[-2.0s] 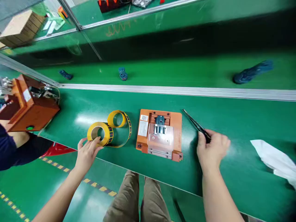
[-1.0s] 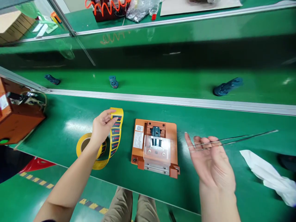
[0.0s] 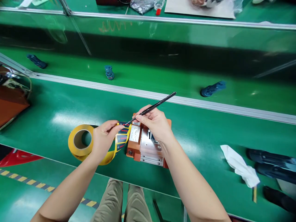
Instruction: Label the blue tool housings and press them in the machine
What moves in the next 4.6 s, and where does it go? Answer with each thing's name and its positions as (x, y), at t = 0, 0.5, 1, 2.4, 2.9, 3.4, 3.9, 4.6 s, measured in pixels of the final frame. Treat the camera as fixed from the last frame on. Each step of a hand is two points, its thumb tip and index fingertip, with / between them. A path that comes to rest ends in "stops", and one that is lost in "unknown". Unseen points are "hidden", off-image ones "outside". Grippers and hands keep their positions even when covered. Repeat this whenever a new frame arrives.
black tweezers: (152, 108) (188, 118) (186, 121) (184, 132) (190, 134) stops
clear hinged fixture lid: (151, 146) (151, 146) (154, 147) (161, 173) (148, 173) (148, 173) (147, 173) hidden
left hand: (120, 124)/(119, 124) (127, 118)/(117, 107) (150, 164)/(154, 154) (154, 169)/(161, 173) (141, 179)/(144, 166) (139, 176)/(145, 164) (138, 173)/(143, 161) unknown
right hand: (135, 116)/(139, 113) (168, 125)/(169, 123) (167, 128)/(168, 126) (185, 139)/(185, 131) (163, 148)/(154, 141) (160, 144)/(150, 138) (147, 141)/(157, 134) unknown

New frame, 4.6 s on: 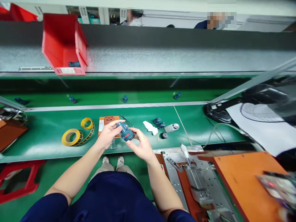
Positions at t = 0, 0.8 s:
blue tool housing: (126, 132) (149, 140)
left hand: (123, 126)/(124, 121) (153, 129)/(150, 132)
right hand: (127, 140)/(128, 130) (158, 138)/(148, 144)

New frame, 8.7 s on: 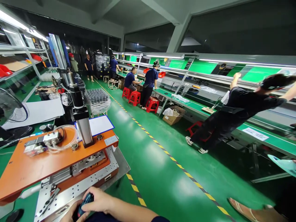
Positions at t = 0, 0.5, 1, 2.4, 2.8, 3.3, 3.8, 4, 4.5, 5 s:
blue tool housing: (86, 204) (89, 202) (88, 203) (98, 159) (95, 161) (95, 161) hidden hidden hidden hidden
blue tool housing: hidden hidden hidden (123, 165) (122, 162) (120, 158) outside outside hidden hidden
right hand: (82, 213)/(83, 200) (87, 211)/(87, 198) (85, 209)/(87, 197) (122, 168)/(123, 164) unknown

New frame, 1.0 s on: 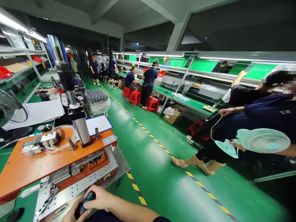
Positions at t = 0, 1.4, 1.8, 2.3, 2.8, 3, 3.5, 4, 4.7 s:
blue tool housing: (86, 202) (97, 158) (93, 161) (93, 161) hidden hidden hidden hidden hidden
blue tool housing: hidden (122, 165) (121, 162) (119, 158) outside outside hidden hidden hidden
left hand: (88, 207)/(86, 199) (96, 161)/(94, 160) (81, 165)/(78, 167) (56, 189)/(49, 190) outside outside unknown
right hand: (84, 208)/(86, 196) (121, 168)/(123, 164) unknown

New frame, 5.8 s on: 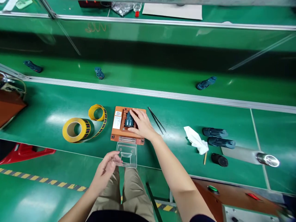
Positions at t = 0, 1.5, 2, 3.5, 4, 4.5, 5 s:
black tweezers: (156, 120) (140, 114) (114, 108) (146, 108) (146, 108) (159, 107) (152, 118)
clear hinged fixture lid: (126, 155) (116, 130) (116, 130) (128, 129) (130, 130) (132, 129) (129, 151)
left hand: (114, 161)/(117, 151) (99, 119)/(98, 114) (100, 123)/(98, 125) (123, 136)/(125, 131) (129, 142)/(131, 131) (131, 140)/(133, 126) (126, 154)/(129, 157)
right hand: (130, 127)/(131, 111) (130, 121)/(131, 118) (107, 113)/(111, 110) (136, 115)/(137, 115) (135, 116)/(137, 115) (147, 110)/(148, 108) (154, 123)/(155, 116)

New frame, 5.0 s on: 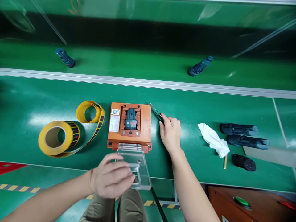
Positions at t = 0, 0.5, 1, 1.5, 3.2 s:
clear hinged fixture lid: (134, 170) (131, 159) (130, 159) (129, 166) hidden
left hand: (128, 170)/(133, 176) (123, 164)/(126, 152) stops
right hand: (161, 122)/(161, 113) (138, 134)/(129, 128) (136, 128)/(128, 124) (125, 134)/(136, 122) unknown

